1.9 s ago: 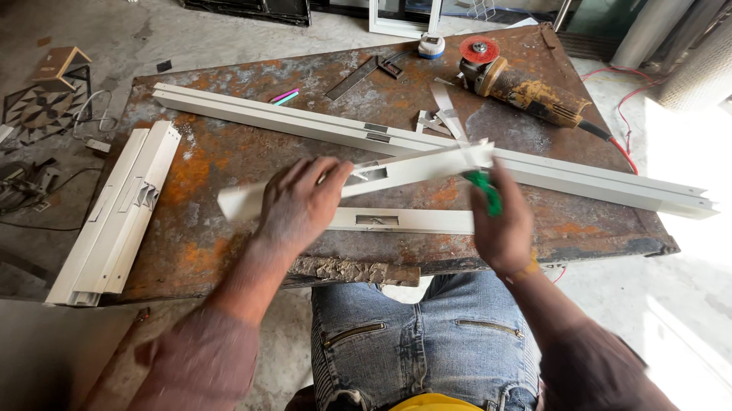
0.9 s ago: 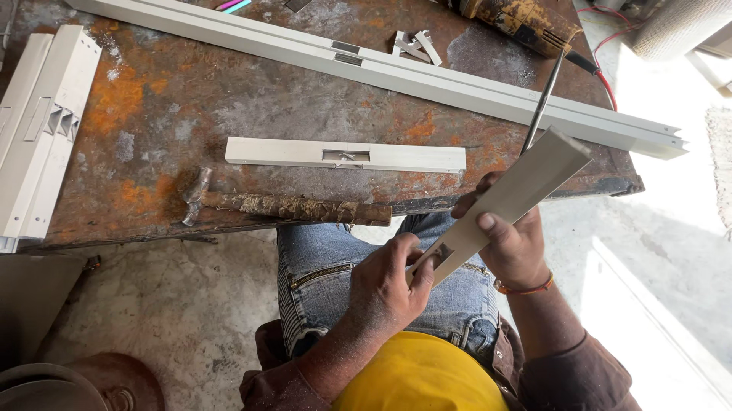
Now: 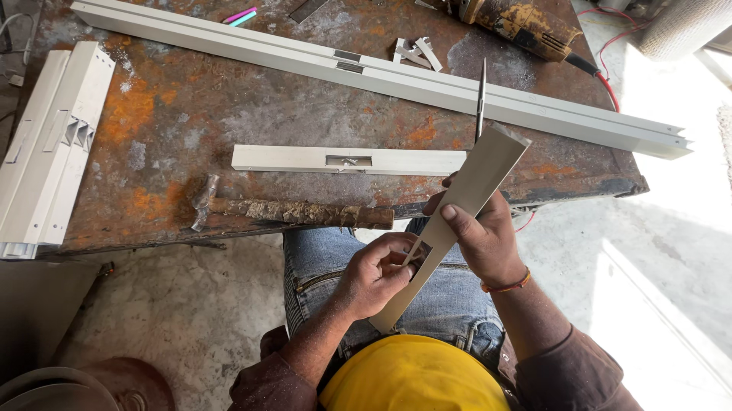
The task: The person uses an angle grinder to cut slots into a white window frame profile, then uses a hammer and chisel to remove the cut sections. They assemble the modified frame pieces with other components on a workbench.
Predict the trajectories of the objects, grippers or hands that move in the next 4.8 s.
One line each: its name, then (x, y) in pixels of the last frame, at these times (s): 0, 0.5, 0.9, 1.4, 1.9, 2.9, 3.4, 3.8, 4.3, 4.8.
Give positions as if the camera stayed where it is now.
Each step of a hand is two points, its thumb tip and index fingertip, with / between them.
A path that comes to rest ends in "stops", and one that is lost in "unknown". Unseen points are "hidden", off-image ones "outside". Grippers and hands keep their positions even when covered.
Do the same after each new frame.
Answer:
short white slotted frame profile: (437, 240) (424, 244) (416, 249) (418, 251) (414, 247) (378, 197) (371, 194) (370, 194) (366, 196) (397, 212)
green-handled screwdriver: (478, 135) (457, 143) (447, 147) (448, 152) (438, 145) (427, 272) (414, 274) (411, 270) (409, 274) (432, 279)
left hand: (411, 269)/(417, 243) (405, 268)/(395, 243) (404, 271)/(403, 253) (404, 269)/(398, 246) (400, 265)/(394, 247) (388, 240)/(371, 218) (395, 241)/(370, 214) (396, 240)/(369, 215) (394, 242)/(370, 221) (407, 264)/(381, 231)
right hand: (447, 210)/(447, 185) (434, 215)/(432, 188) (422, 225)/(421, 197) (426, 227)/(424, 195) (416, 224)/(416, 193) (439, 301)/(431, 261) (419, 307)/(416, 271) (418, 307)/(414, 270) (418, 313)/(412, 275) (442, 307)/(432, 270)

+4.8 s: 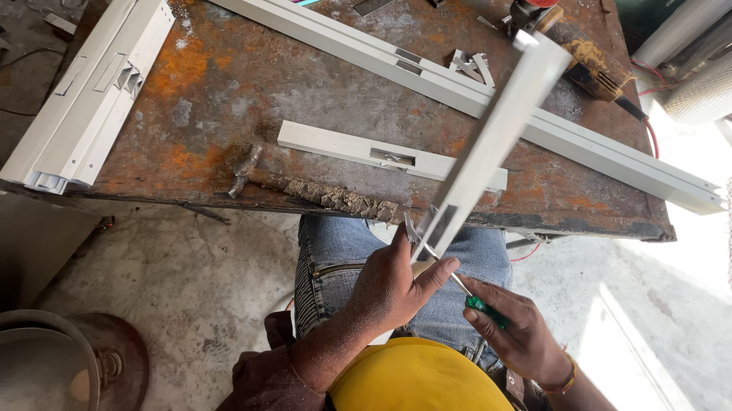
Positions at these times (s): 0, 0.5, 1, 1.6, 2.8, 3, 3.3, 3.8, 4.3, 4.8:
short white slotted frame profile: (447, 213) (428, 206) (440, 209) (436, 220) (452, 243) (452, 250) (451, 255) (443, 250) (444, 240) (443, 238)
green-handled screwdriver: (462, 287) (513, 266) (506, 249) (483, 254) (503, 260) (502, 267) (492, 284) (478, 283) (511, 269) (487, 253)
left hand: (451, 266)/(425, 230) (406, 230)/(424, 236) (431, 238)/(433, 216) (439, 251)/(426, 211) (448, 273)/(439, 234) (449, 277)/(442, 240) (445, 283)/(442, 248) (441, 279)/(436, 248) (445, 273)/(424, 226) (445, 273)/(425, 228)
right hand: (468, 315)/(463, 277) (503, 302)/(502, 285) (499, 269)/(486, 259) (491, 269)/(481, 246) (488, 267)/(493, 258) (483, 274)/(486, 267) (469, 280)/(469, 275) (454, 278)/(450, 274) (471, 272)/(469, 253) (440, 258)/(441, 249)

